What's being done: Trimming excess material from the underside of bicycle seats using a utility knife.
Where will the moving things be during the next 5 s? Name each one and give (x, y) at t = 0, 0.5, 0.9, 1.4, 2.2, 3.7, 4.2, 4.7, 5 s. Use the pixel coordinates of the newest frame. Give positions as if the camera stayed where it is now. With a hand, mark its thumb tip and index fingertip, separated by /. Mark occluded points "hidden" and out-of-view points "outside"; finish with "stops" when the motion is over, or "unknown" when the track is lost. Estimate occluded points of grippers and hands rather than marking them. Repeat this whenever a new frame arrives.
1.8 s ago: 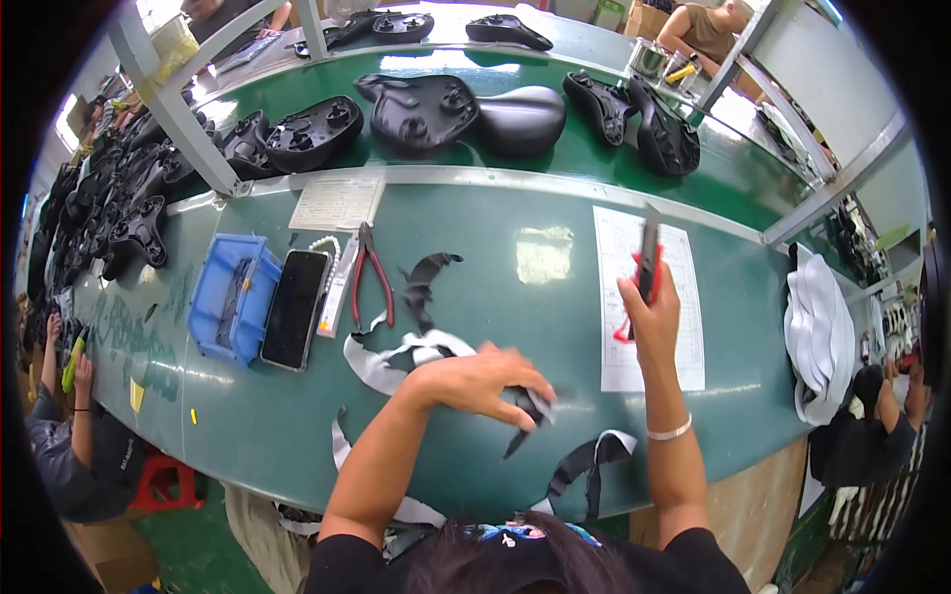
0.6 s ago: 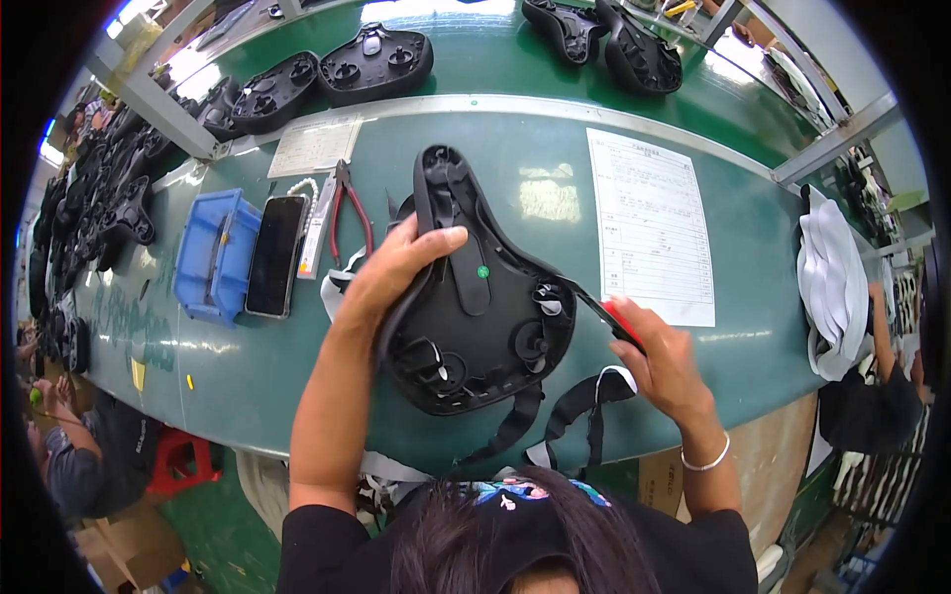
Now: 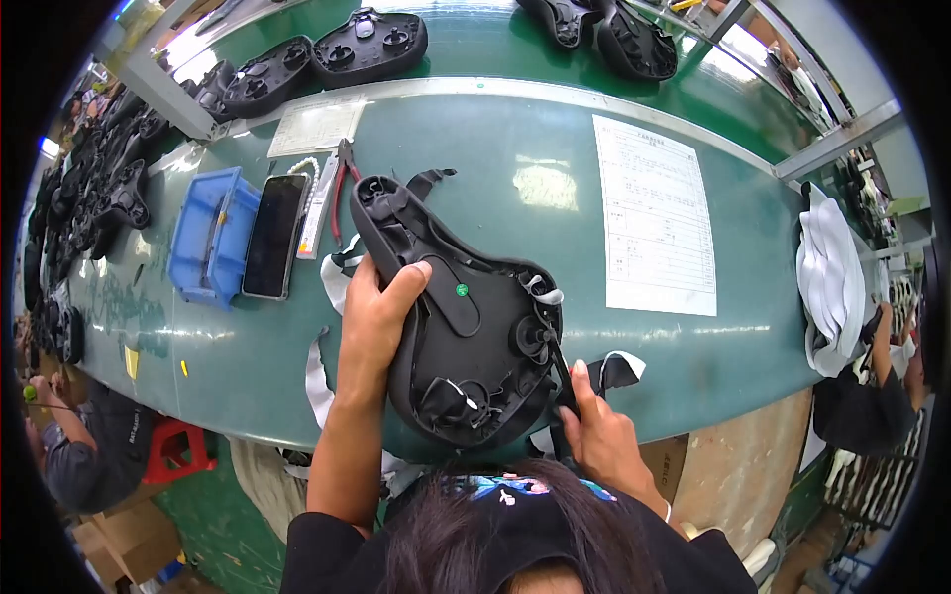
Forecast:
red utility knife: (565, 379) (655, 258) (617, 337) (560, 358) (564, 294) (556, 319) (562, 329) (585, 336) (668, 212)
black bicycle seat: (464, 330) (443, 371) (450, 387) (454, 370) (475, 376) (482, 385) (470, 377) (471, 376) (489, 287)
black and white cover strip: (544, 291) (542, 316) (539, 337) (464, 230) (409, 278) (372, 345) (477, 278) (362, 332) (362, 332)
left hand: (419, 261)/(416, 246) (368, 336)/(322, 319) (516, 342)/(516, 329) (454, 253)/(457, 250) (443, 311)/(414, 308) (237, 316)/(257, 333) (443, 191)/(457, 225) (398, 232)/(340, 200) (437, 245)/(429, 270)
right hand: (563, 411)/(575, 360) (652, 251)/(667, 222) (609, 362)/(627, 310) (572, 392)/(560, 342) (552, 333)/(566, 273) (599, 350)/(564, 311) (598, 367)/(572, 319) (545, 380)/(592, 316) (634, 218)/(653, 195)

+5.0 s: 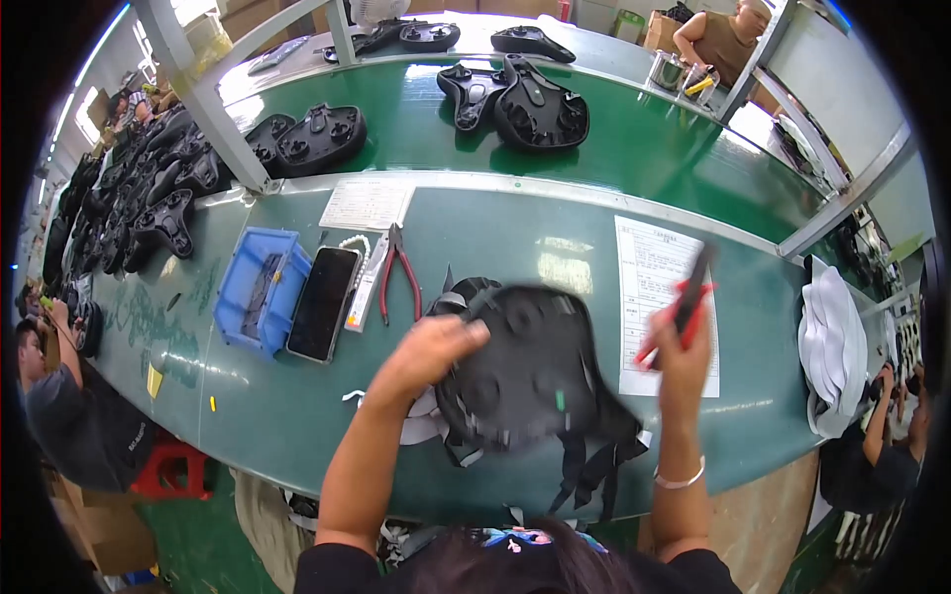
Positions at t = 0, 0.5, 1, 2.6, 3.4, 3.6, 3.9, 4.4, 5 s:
red utility knife: (684, 309) (562, 154) (674, 226) (585, 339) (576, 422) (576, 463) (549, 367) (593, 406) (567, 454)
black bicycle seat: (528, 371) (329, 160) stops
black bicycle seat: (471, 92) (471, 92) (471, 92) (479, 268) (472, 386) (464, 409) (471, 420) (467, 440) (478, 437)
black bicycle seat: (538, 110) (519, 98) (601, 185) (641, 237) stops
black and white cover strip: hidden hidden hidden hidden (546, 406) (546, 406) (546, 406) (507, 419) (456, 434)
left hand: (483, 330)/(471, 351) (534, 272)/(531, 280) (541, 272)/(537, 277) (469, 295)/(456, 271) (475, 333)/(471, 333) (440, 358)/(441, 352) (429, 385)/(424, 370) (531, 413)/(498, 426) (449, 394)/(450, 410)
right hand: (654, 315)/(671, 293) (543, 152)/(550, 143) (661, 231)/(664, 232) (553, 361)/(556, 324) (583, 449)/(580, 406) (572, 483)/(582, 435) (557, 395)/(577, 331) (588, 428)/(609, 371) (570, 485)/(576, 438)

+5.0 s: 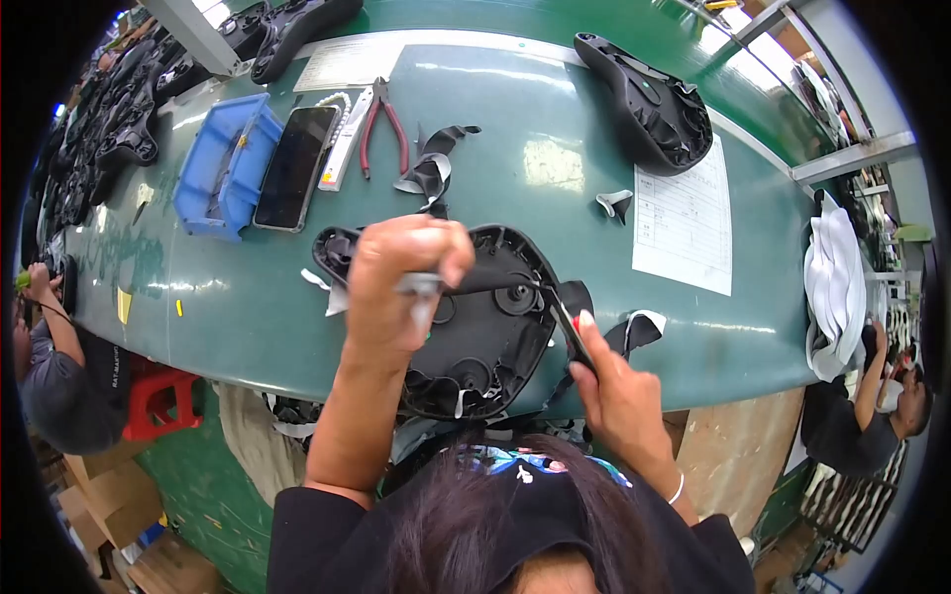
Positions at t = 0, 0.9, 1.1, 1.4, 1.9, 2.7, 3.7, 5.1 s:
red utility knife: (574, 334) (561, 290) (561, 304) (571, 263) (577, 248) (595, 327) (671, 330) (680, 105)
black bicycle seat: (468, 319) (461, 297) (457, 295) (469, 288) (498, 331) (491, 337) (470, 64) outside
black and white cover strip: (453, 284) (516, 194) (457, 221) (517, 235) (460, 256) (528, 198) (468, 180) hidden
left hand: (443, 241)/(443, 262) (514, 170)/(493, 196) (436, 130)/(454, 185) (507, 241)/(494, 222) (464, 229)/(487, 244) (518, 178)/(517, 200) (466, 205)/(437, 191) (496, 277)/(483, 281)
right hand: (575, 371)/(586, 314) (564, 336)/(576, 280) (574, 341)/(576, 289) (590, 300)/(585, 254) (614, 267)/(581, 228) (609, 368)/(603, 316) (660, 332)/(669, 308) (643, 100)/(663, 102)

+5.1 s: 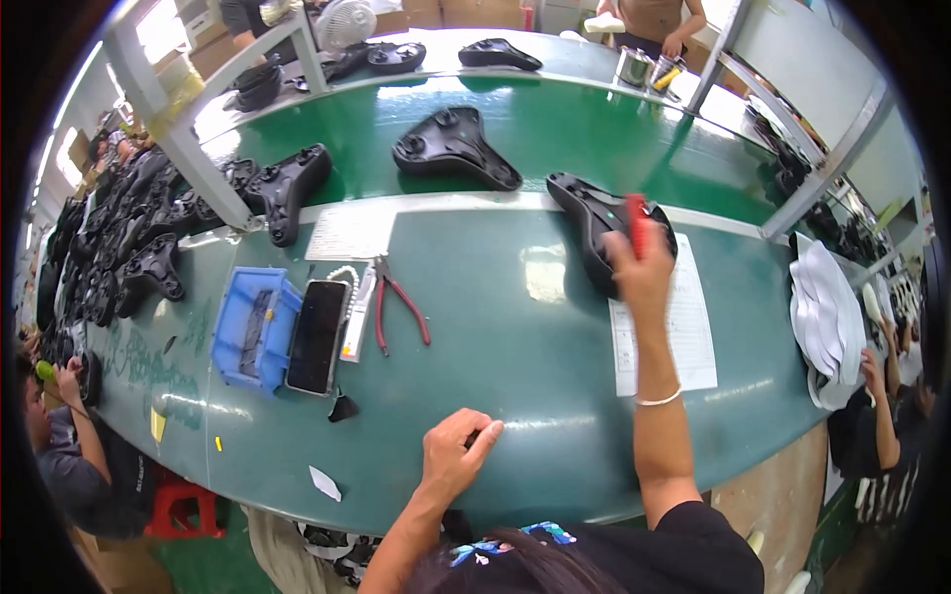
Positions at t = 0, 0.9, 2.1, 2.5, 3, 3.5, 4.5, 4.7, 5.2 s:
red utility knife: (639, 230) (575, 399) (611, 358) (608, 417) (593, 478) (586, 420) (585, 412) (585, 431) (595, 427)
black bicycle seat: (612, 230) (453, 423) (499, 459) (502, 463) (509, 478) (493, 449) (497, 430) (490, 423) (505, 477)
black and white cover strip: hidden (519, 404) (574, 400) (542, 425) (462, 411) (523, 387) (516, 365) (480, 336) (378, 431)
left hand: (498, 424)/(488, 428) (427, 355)/(429, 349) (439, 419)/(397, 389) (531, 444)/(522, 439) (476, 409)/(471, 429) (527, 391)/(514, 385) (519, 368)/(506, 370) (472, 324)/(469, 338) (250, 389)/(298, 429)
right hand: (606, 238)/(624, 230) (584, 423)/(571, 381) (587, 375)/(600, 342) (603, 440)/(605, 390) (595, 505)/(598, 460) (594, 444)/(595, 397) (604, 429)/(591, 395) (611, 451)/(598, 418) (631, 448)/(601, 419)

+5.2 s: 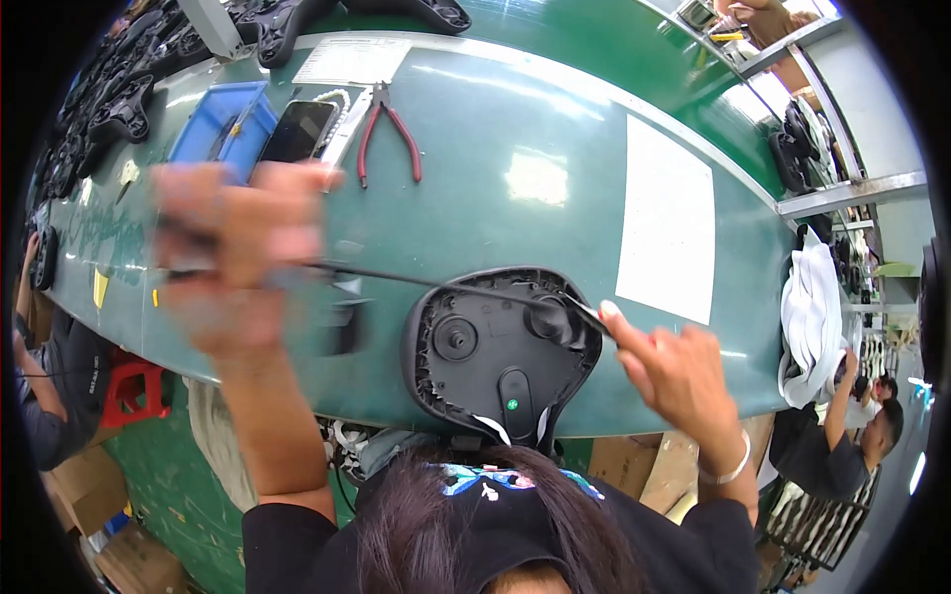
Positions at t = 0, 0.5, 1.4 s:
red utility knife: (594, 319) (616, 368) (602, 310)
black bicycle seat: (502, 353) (522, 358) outside
black and white cover strip: (334, 269) (563, 240) (342, 355)
left hand: (167, 187)/(219, 245) (571, 182)/(544, 210) (331, 417)/(357, 378)
right hand: (628, 354)/(605, 310) (623, 396)/(625, 353) (600, 317)/(617, 276)

